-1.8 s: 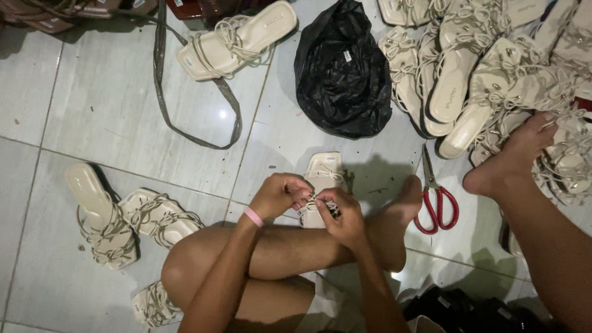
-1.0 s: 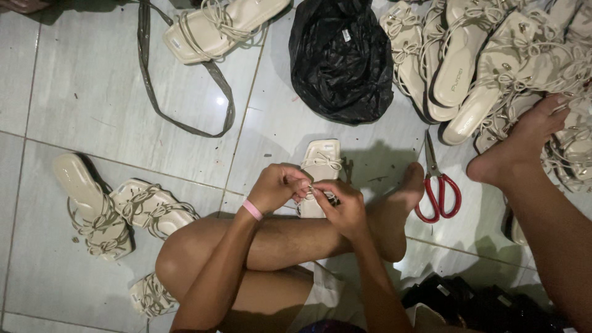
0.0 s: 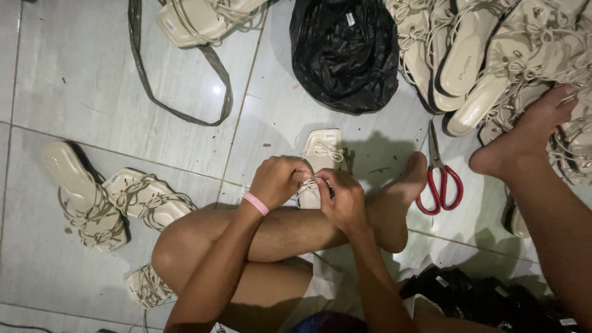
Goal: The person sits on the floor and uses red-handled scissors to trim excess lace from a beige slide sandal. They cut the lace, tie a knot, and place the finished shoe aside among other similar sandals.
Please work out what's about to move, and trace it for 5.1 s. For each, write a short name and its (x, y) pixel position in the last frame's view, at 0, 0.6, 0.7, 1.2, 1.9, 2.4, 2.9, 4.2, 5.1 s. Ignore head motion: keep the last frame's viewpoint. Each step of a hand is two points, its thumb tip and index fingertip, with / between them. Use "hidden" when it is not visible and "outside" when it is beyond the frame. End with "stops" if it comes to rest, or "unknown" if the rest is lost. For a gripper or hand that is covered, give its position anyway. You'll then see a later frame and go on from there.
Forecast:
left hand: (307, 174)/(310, 174) (306, 175)/(308, 175) (305, 176)/(309, 176) (311, 181)/(311, 180) stops
right hand: (318, 180)/(320, 175) (318, 181)/(319, 175) (319, 183)/(320, 177) (320, 185)/(322, 178) (322, 188)/(320, 181) (325, 190)/(322, 186) (320, 189)/(320, 182) stops

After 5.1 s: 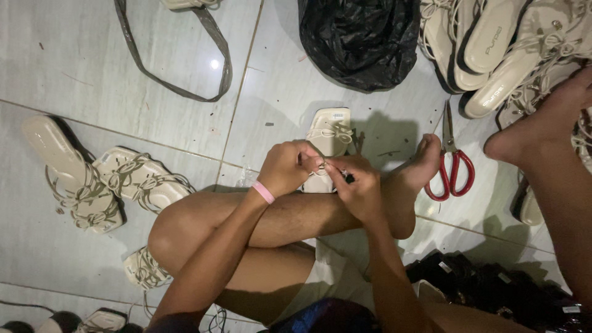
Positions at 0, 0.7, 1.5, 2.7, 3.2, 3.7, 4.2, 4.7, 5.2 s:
left hand: (320, 162)/(318, 162) (316, 161)/(317, 160) (319, 162)/(318, 157) (319, 125)/(315, 123) (348, 175)/(349, 171) (338, 184)/(340, 176) (328, 178)/(334, 159) (332, 179)/(333, 163) (332, 180)/(333, 172)
right hand: (329, 167)/(331, 159) (327, 167)/(330, 161) (328, 168)/(328, 160) outside outside outside outside outside outside

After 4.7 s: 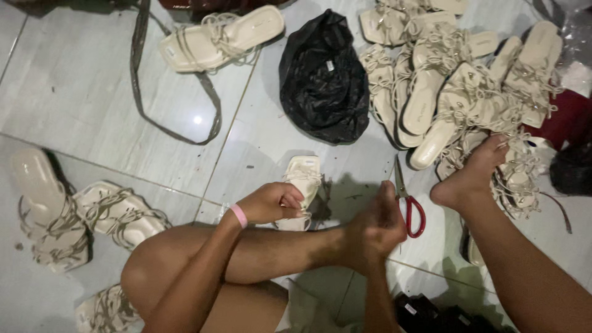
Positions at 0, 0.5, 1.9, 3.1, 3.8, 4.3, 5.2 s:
red-handled scissors: (404, 198) (404, 196) (333, 256) (407, 233) (405, 229) stops
left hand: (300, 216)/(301, 203) (300, 217)/(301, 210) (306, 219)/(308, 216) (304, 217)/(304, 217) (302, 215)/(302, 211) (289, 176)/(290, 176) (275, 148)/(272, 145)
right hand: (497, 128)/(501, 146) (487, 131)/(502, 150) (496, 130)/(485, 136) (489, 128)/(488, 145) (510, 141)/(491, 144) (350, 167)/(354, 158) (317, 90)/(325, 51)

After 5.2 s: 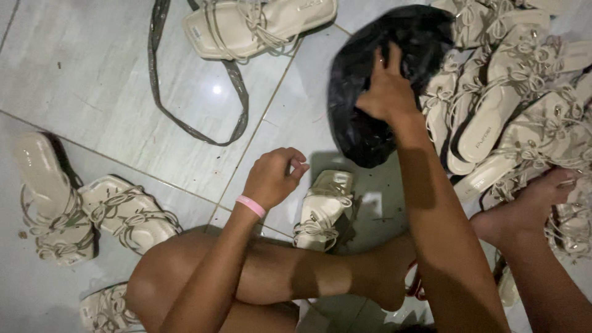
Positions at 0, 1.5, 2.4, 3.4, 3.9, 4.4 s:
black plastic bag: (384, 79) (363, 110) (376, 133) stops
left hand: (304, 167)/(301, 162) (301, 175)/(297, 169) (327, 250)/(323, 237) (325, 249)/(323, 240) stops
right hand: (360, 98)/(377, 52) (360, 91)/(365, 86) (366, 261)/(371, 253) (355, 252)/(358, 245) (338, 250)/(341, 243) (336, 249)/(339, 242)

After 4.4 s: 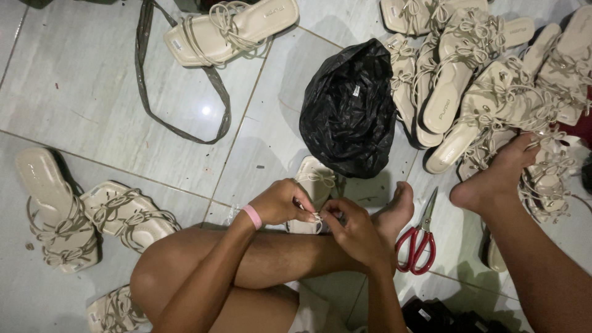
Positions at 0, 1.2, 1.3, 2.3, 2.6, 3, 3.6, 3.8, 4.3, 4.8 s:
right hand: (324, 215)/(327, 209) (334, 215)/(330, 208) (333, 216)/(329, 209) (339, 211)/(334, 207) (335, 213)/(336, 200) (332, 218)/(339, 203) (335, 214)/(335, 204) (339, 214)/(336, 204) (327, 216)/(322, 212) (328, 216)/(324, 210)

